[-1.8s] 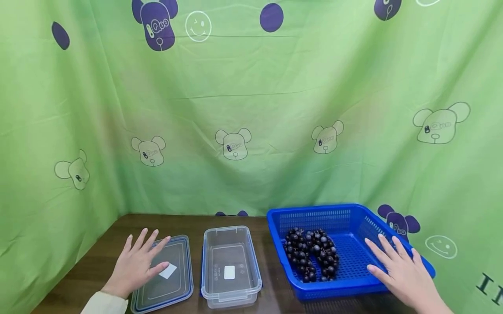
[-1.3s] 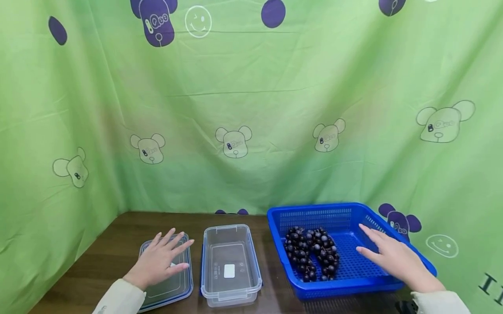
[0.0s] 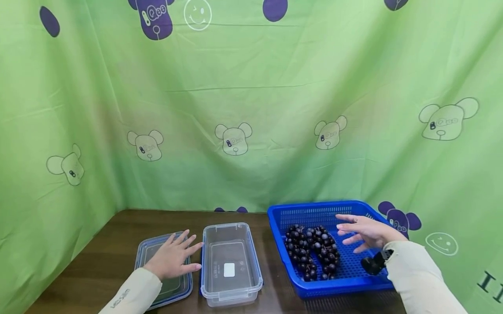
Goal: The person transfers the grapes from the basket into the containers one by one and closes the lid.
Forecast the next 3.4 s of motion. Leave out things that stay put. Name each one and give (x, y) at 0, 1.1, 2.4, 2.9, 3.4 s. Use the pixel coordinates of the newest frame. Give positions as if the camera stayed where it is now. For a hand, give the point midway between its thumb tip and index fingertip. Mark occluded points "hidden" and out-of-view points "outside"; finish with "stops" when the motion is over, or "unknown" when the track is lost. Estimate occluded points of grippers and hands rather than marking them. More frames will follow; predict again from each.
right hand: (352, 221) (342, 227) (337, 236) (333, 233) (335, 238)

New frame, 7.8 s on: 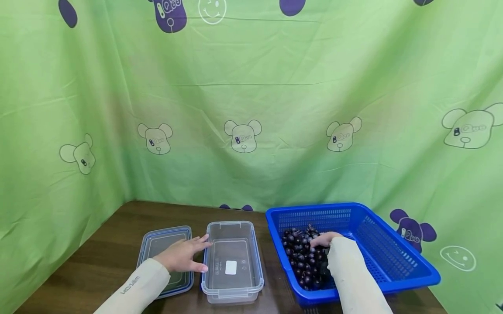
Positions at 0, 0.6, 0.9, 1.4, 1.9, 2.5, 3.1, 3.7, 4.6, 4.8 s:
bunch of dark purple grapes: (321, 255) (323, 244) (323, 242) hidden hidden (296, 221) (275, 225) (252, 230) (241, 242) (240, 245)
right hand: (325, 243) (334, 232) (335, 225) unknown

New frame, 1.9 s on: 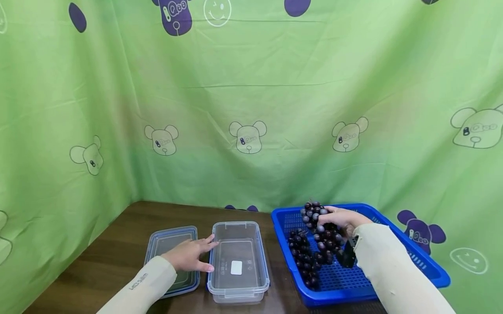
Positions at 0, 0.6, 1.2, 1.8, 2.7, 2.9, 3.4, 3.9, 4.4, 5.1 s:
bunch of dark purple grapes: hidden (301, 222) (280, 226) (258, 231) (246, 242) (246, 246) (245, 252) (242, 261) stops

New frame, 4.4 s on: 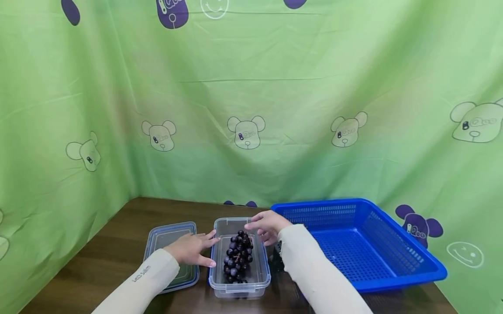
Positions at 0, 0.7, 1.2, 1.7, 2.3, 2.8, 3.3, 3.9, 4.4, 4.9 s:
right hand: (262, 226) (306, 207) (329, 211) (327, 223) (322, 228) (314, 233) (312, 238) (310, 239) (314, 240) (315, 237)

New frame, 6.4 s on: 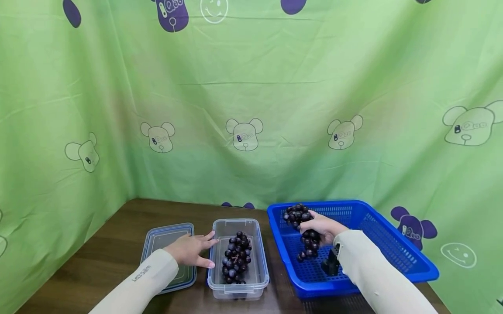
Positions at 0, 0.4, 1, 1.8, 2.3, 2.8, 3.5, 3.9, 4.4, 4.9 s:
bunch of dark purple grapes: (304, 231) (297, 225) (287, 214) (269, 214) (257, 220) (253, 229) (251, 235) (249, 238) (248, 244) (248, 248)
right hand: (316, 221) (308, 217) (300, 206) (283, 206) (271, 211) (267, 220) (265, 228) (263, 231) (261, 235) (260, 239)

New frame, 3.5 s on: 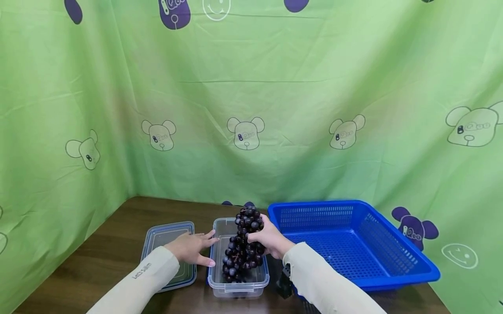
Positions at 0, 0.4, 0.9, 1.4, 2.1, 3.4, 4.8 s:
bunch of dark purple grapes: (251, 235) (250, 238) (249, 243) (248, 247) (243, 251) (246, 251) (248, 253)
right hand: (266, 227) (264, 230) (261, 234) (260, 238) (257, 241) (257, 232) (262, 221)

